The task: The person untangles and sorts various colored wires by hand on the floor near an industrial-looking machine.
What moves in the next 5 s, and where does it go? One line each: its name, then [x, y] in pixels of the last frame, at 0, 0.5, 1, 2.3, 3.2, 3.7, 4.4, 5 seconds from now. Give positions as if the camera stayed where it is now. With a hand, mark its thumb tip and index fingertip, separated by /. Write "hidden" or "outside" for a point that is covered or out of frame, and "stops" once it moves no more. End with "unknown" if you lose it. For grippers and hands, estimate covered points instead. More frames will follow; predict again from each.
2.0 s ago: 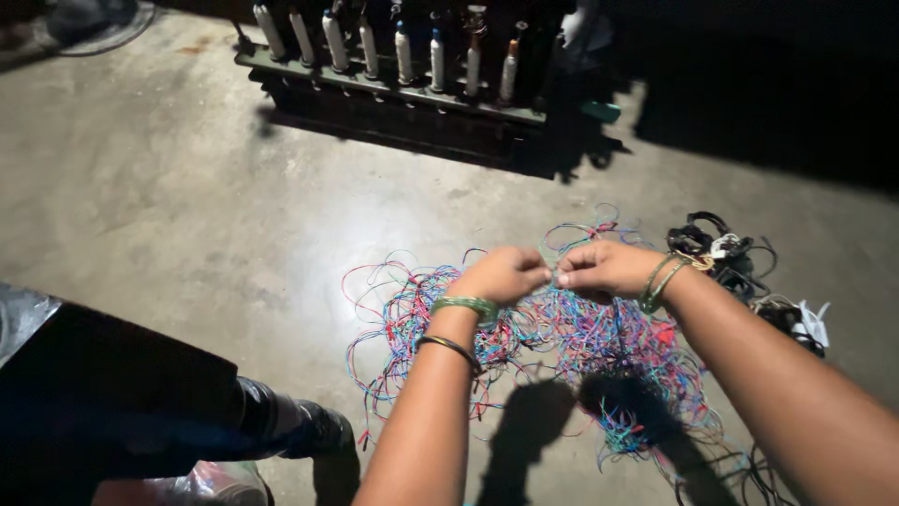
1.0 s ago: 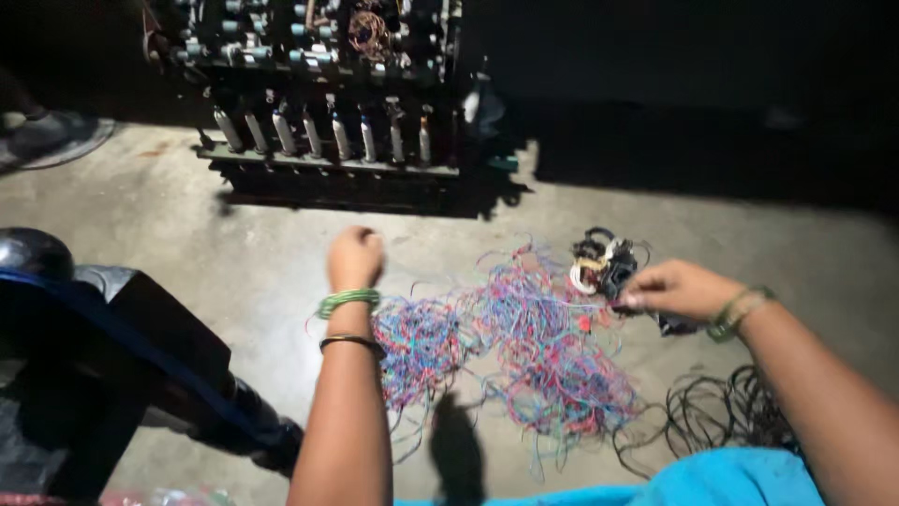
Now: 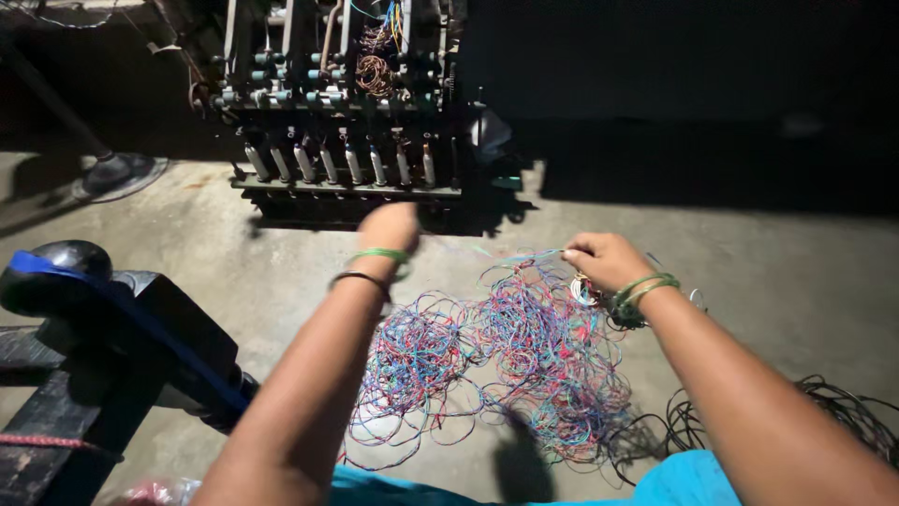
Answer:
left hand: [411, 213]/[413, 214] [515, 243]/[513, 246] [377, 189]/[380, 188] [457, 167]/[445, 179] [504, 220]/[499, 227] [397, 184]/[394, 191] [535, 238]/[525, 247] [387, 203]/[384, 202]
right hand: [566, 255]/[569, 258] [555, 257]/[554, 262] [616, 259]/[612, 271] [588, 263]/[583, 271] [571, 245]/[570, 259] [593, 254]/[588, 264] [569, 247]/[562, 252] [618, 237]/[615, 246]

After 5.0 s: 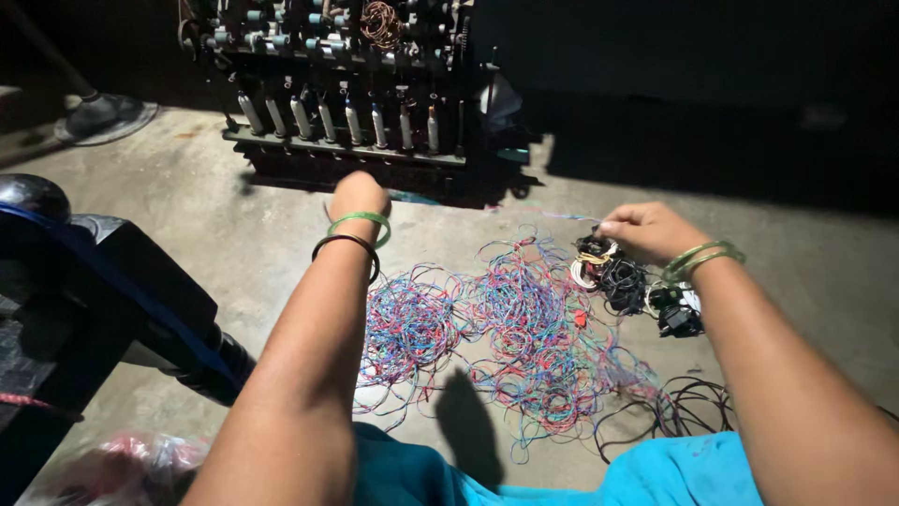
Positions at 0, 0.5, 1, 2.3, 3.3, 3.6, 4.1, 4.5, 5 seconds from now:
left hand: [376, 195]/[372, 194] [519, 235]/[514, 236] [366, 168]/[364, 170] [396, 144]/[393, 150] [478, 194]/[475, 199] [397, 175]/[390, 176] [546, 242]/[547, 247] [508, 212]/[507, 219] [410, 179]/[408, 178]
right hand: [602, 229]/[599, 239] [550, 242]/[547, 236] [599, 233]/[597, 240] [579, 271]/[574, 268] [565, 243]/[564, 256] [589, 252]/[585, 265] [552, 247]/[552, 253] [579, 247]/[572, 250] [593, 237]/[593, 247]

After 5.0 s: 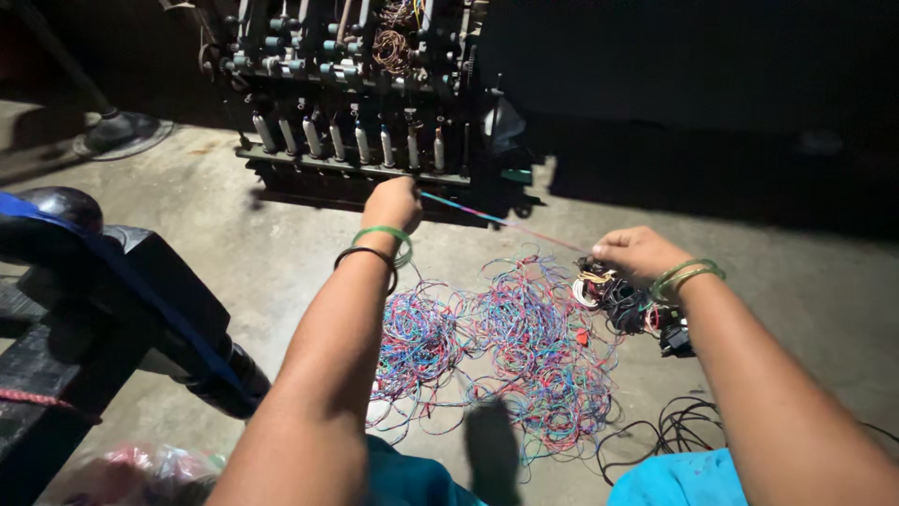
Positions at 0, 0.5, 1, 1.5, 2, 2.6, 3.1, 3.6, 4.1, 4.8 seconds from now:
left hand: [413, 193]/[411, 192] [347, 199]/[348, 202] [550, 253]/[550, 258] [452, 222]/[450, 230] [391, 212]/[390, 211] [507, 238]/[497, 251] [342, 197]/[341, 199] [561, 237]/[550, 255] [445, 205]/[442, 209] [539, 250]/[537, 257]
right hand: [591, 252]/[592, 261] [577, 282]/[572, 291] [558, 244]/[553, 264] [572, 249]/[569, 258] [611, 250]/[610, 261] [550, 252]/[547, 262] [606, 257]/[607, 270] [553, 247]/[547, 252] [567, 256]/[560, 260] [546, 243]/[547, 251]

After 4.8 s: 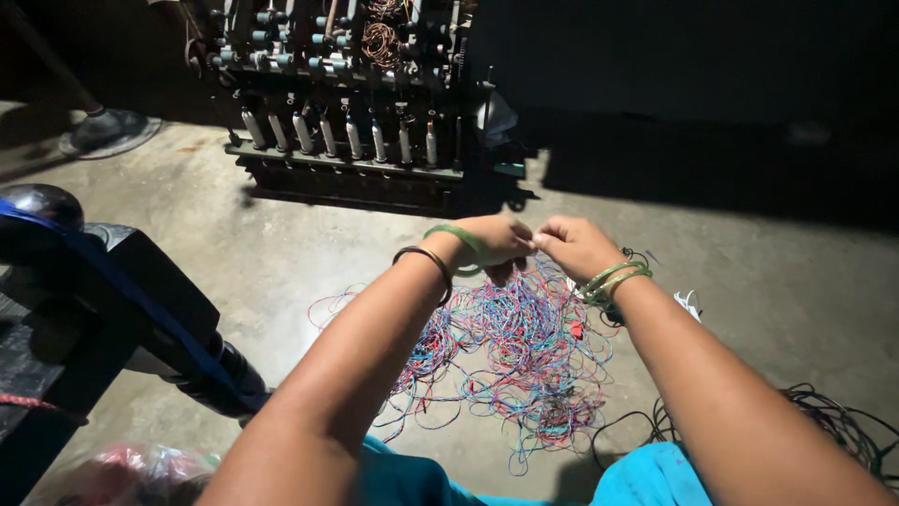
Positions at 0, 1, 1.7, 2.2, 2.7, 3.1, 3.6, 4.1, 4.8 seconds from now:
left hand: [530, 247]/[529, 253] [389, 172]/[383, 179] [563, 175]/[554, 179] [372, 131]/[369, 142] [554, 246]/[548, 257] [455, 190]/[454, 192] [362, 178]/[360, 189] [544, 248]/[536, 255] [468, 189]/[468, 199]
right hand: [538, 239]/[539, 247] [590, 273]/[590, 281] [551, 258]/[545, 225] [574, 275]/[569, 281] [547, 247]/[548, 261] [575, 271]/[574, 284] [607, 258]/[601, 273] [556, 257]/[555, 270] [605, 242]/[598, 244]

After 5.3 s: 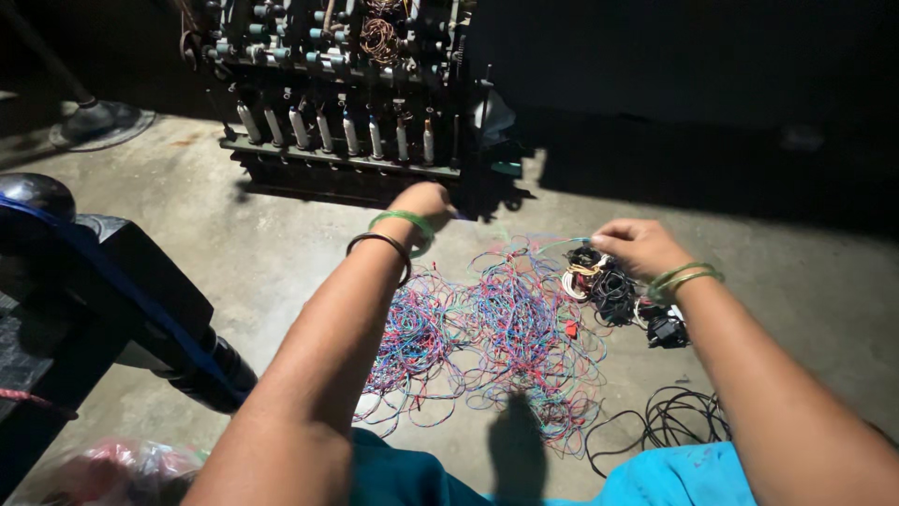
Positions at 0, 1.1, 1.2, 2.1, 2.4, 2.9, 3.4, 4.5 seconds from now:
left hand: [456, 212]/[448, 210] [357, 191]/[351, 191] [412, 194]/[399, 202] [416, 193]/[405, 193] [563, 241]/[561, 236] [414, 187]/[413, 191] [558, 247]/[549, 249] [489, 220]/[492, 210]
right hand: [593, 240]/[592, 245] [611, 248]/[602, 261] [593, 249]/[585, 261] [588, 250]/[588, 266] [559, 241]/[562, 256] [591, 254]/[588, 264] [553, 249]/[548, 258] [583, 250]/[576, 259]

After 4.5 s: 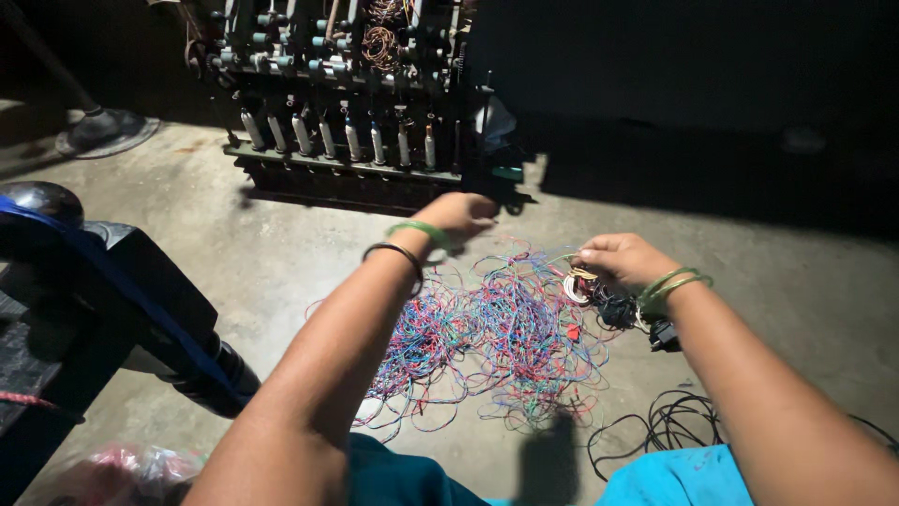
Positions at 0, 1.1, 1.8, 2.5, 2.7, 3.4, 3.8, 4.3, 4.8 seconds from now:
left hand: [488, 225]/[491, 216] [541, 253]/[537, 246] [522, 226]/[520, 233] [472, 213]/[471, 220] [503, 249]/[500, 235] [540, 240]/[544, 238] [525, 224]/[532, 222] [521, 237]/[523, 232] [553, 253]/[554, 215]
right hand: [581, 255]/[574, 264] [548, 244]/[544, 256] [560, 264]/[558, 271] [586, 250]/[578, 252] [585, 240]/[577, 243] [590, 226]/[581, 233] [585, 247]/[584, 240] [602, 229]/[598, 222] [592, 222]/[578, 216]

